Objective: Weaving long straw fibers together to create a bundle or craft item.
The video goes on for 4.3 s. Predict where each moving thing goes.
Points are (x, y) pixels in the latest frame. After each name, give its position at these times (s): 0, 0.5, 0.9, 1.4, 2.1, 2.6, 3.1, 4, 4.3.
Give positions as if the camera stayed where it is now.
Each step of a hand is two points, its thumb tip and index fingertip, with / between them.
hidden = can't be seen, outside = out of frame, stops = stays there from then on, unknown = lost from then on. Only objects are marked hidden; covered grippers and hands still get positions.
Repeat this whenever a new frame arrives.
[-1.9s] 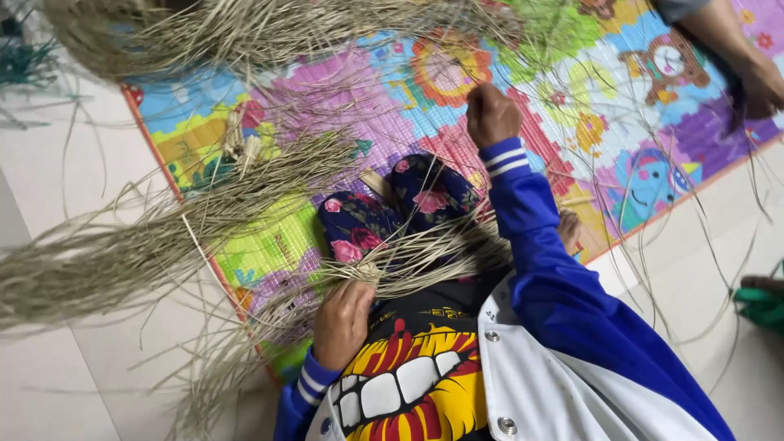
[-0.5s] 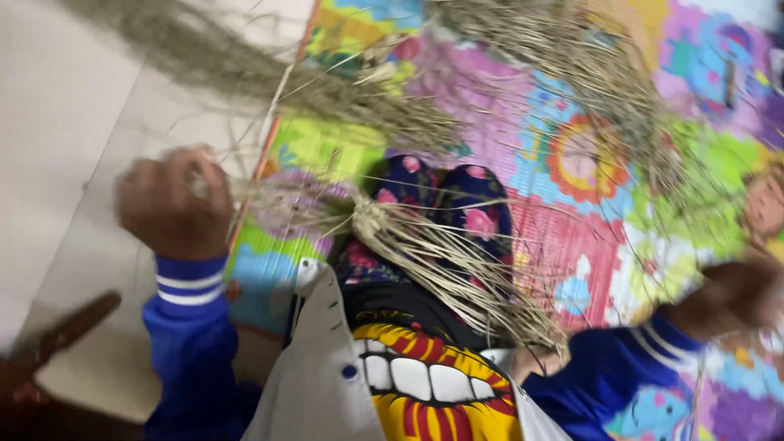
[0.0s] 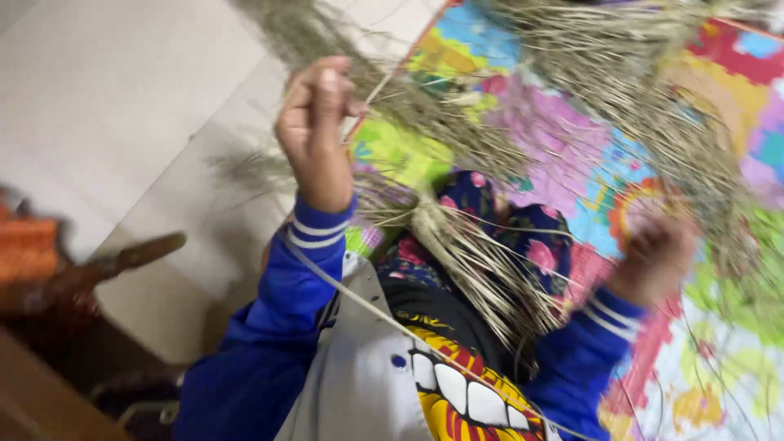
partly woven straw bundle: (428, 220) (428, 220) (428, 220) (428, 220) (428, 220) (428, 220) (428, 220) (389, 215) (392, 212)
long straw strand: (398, 325) (378, 251) (371, 224) (419, 143) (319, 107) (414, 133) (449, 162) (381, 201) (390, 201)
left hand: (322, 81)/(337, 70) (411, 177)/(411, 174) (401, 122)/(401, 123) (375, 89)/(370, 90) (273, 85)/(274, 86) (393, 156)/(391, 142) (446, 209)/(442, 175) (363, 205)/(362, 197) (383, 201)/(378, 198)
right hand: (688, 239)/(678, 241) (416, 184)/(411, 179) (450, 175)/(443, 182) (459, 173)/(448, 177) (553, 210)/(553, 211) (540, 200)/(542, 186) (444, 186)/(443, 182) (400, 203)/(402, 201) (400, 203)/(404, 202)

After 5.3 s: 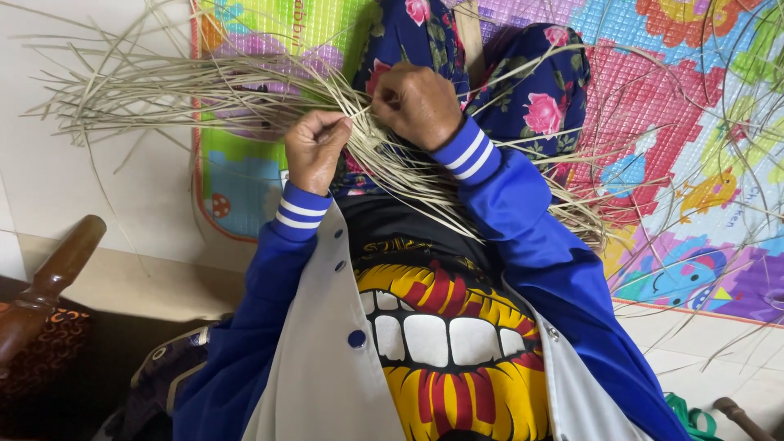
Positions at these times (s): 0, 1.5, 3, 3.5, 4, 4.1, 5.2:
partly woven straw bundle: (361, 127) (361, 142) (371, 134) (378, 135) (392, 135) (391, 134) (389, 152)
left hand: (348, 126)/(346, 122) (357, 137)/(350, 135) (355, 129)/(357, 123) (370, 133)/(369, 132) (367, 130)/(365, 128) (363, 127)/(360, 127) (378, 140)/(380, 132)
right hand: (381, 103)/(386, 103) (361, 126)/(353, 119) (394, 133)/(394, 127) (390, 144)/(396, 142) (362, 67)/(362, 74) (369, 59)/(366, 67) (386, 131)/(385, 123)

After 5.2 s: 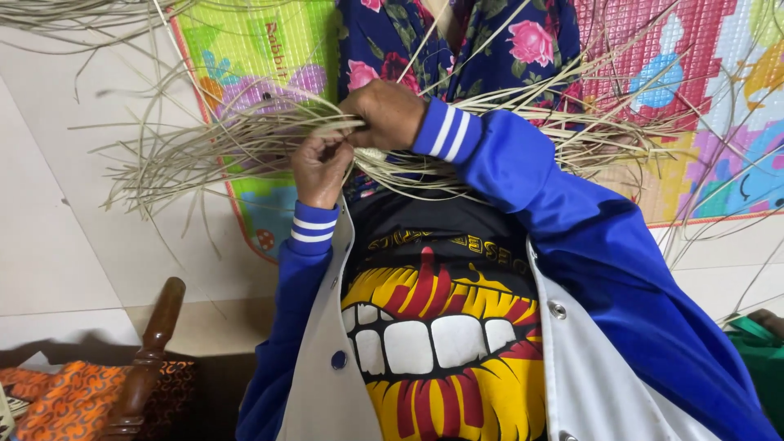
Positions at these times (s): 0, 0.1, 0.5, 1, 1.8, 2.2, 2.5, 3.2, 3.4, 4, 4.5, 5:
partly woven straw bundle: (366, 154) (366, 153) (370, 153) (388, 158) (386, 154) (399, 161) (384, 154) (376, 141) (381, 145) (389, 136) stops
left hand: (349, 148)/(346, 141) (350, 147)/(346, 142) (365, 146)/(365, 149) (379, 149)/(376, 144) (378, 147)/(379, 143) (383, 152)/(382, 147) (365, 147)/(363, 145) (368, 145)/(369, 142) (372, 142)/(366, 150) (369, 138)/(364, 155) (373, 139)/(367, 147) (367, 141)/(365, 149)
right hand: (353, 138)/(348, 131) (356, 138)/(353, 132) (369, 150)/(372, 146) (401, 161)/(400, 147) (389, 166)/(392, 161) (369, 137)/(376, 136) (389, 130)/(396, 125) (386, 138)/(393, 138) (384, 150)/(397, 158) (652, 149)/(709, 110) (511, 394)/(451, 357) (534, 99)/(578, 45)

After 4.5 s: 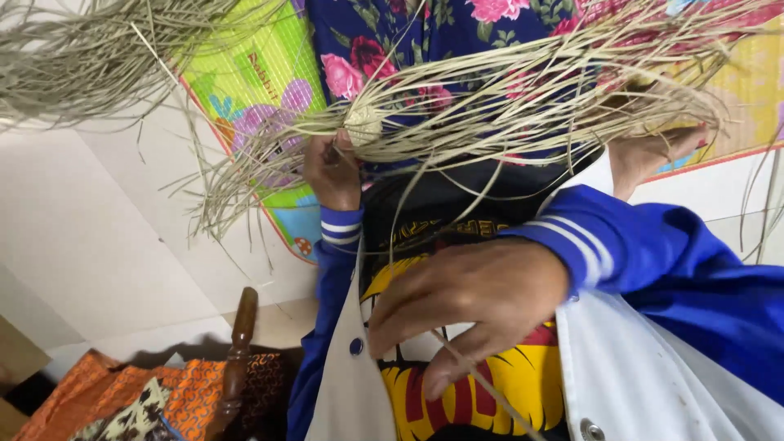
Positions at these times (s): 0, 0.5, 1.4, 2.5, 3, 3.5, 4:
left hand: (343, 135)/(340, 144) (342, 138)/(343, 145) (217, 146)/(235, 174) (228, 126)/(234, 106) (295, 167)/(286, 166) (347, 125)/(342, 132) (358, 143)/(333, 118)
right hand: (437, 390)/(385, 356) (431, 61)/outside (400, 129)/(408, 134) (403, 135)/(407, 133) (395, 122)/(394, 114) (371, 156)/(364, 137) (374, 141)/(365, 130)

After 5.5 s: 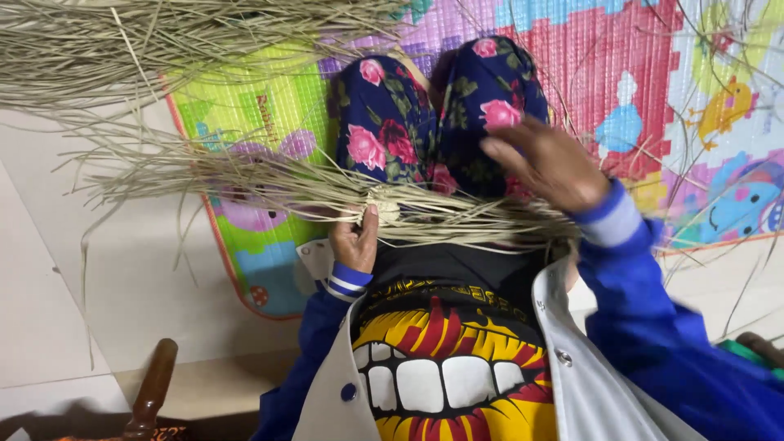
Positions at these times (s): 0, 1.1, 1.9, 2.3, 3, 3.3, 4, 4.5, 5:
partly woven straw bundle: (383, 205) (396, 228) (393, 225) (393, 211) (385, 201) (375, 199) (364, 200) stops
long straw strand: hidden hidden (390, 37) (477, 42) (515, 45) (491, 72) (427, 145) (371, 207) (337, 191)
left hand: (374, 209)/(371, 210) (390, 226)/(384, 226) (386, 226)/(381, 217) (383, 216)/(379, 215) (377, 208)/(375, 207) (346, 219)/(348, 211) (356, 218)/(356, 214) (359, 214)/(362, 210) (402, 354)/(424, 334)
right hand: (485, 155)/(483, 136) (431, 5)/outside (404, 44)/(409, 41) (497, 35)/(496, 37) (575, 35)/(577, 42) outside (355, 215)/(355, 206) (381, 195)/(387, 193) (546, 91)/(549, 99)

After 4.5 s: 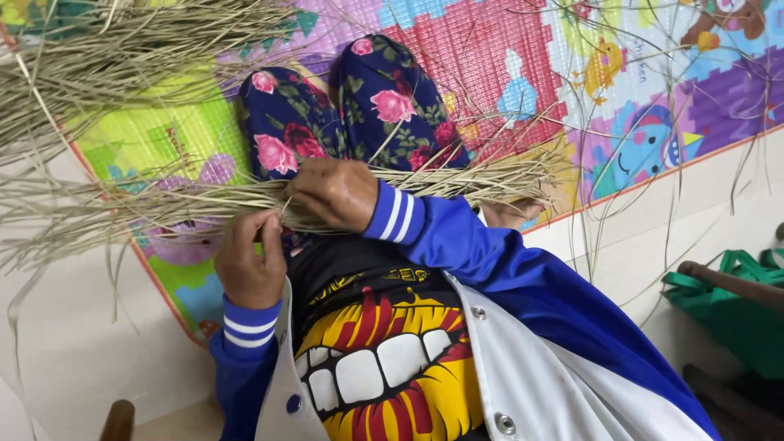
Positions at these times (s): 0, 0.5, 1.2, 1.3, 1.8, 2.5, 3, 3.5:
long straw strand: (284, 207) (238, 196) (315, 178) (300, 174) (262, 172) (172, 169) (331, 183) (397, 119)
left hand: (273, 215)/(276, 211) (338, 331)/(356, 309) (294, 195)/(298, 201) (267, 241)/(274, 245) (265, 251)/(270, 243) (217, 206)/(237, 193) (321, 224)/(329, 215) (284, 260)/(295, 253)
right hand: (290, 194)/(297, 191) (418, 72)/(421, 78) (335, 158)/(334, 155) (368, 111)/(363, 108) (445, 36)/(441, 42) (328, 205)/(302, 199) (351, 138)/(336, 148) (494, 5)/(480, 7)

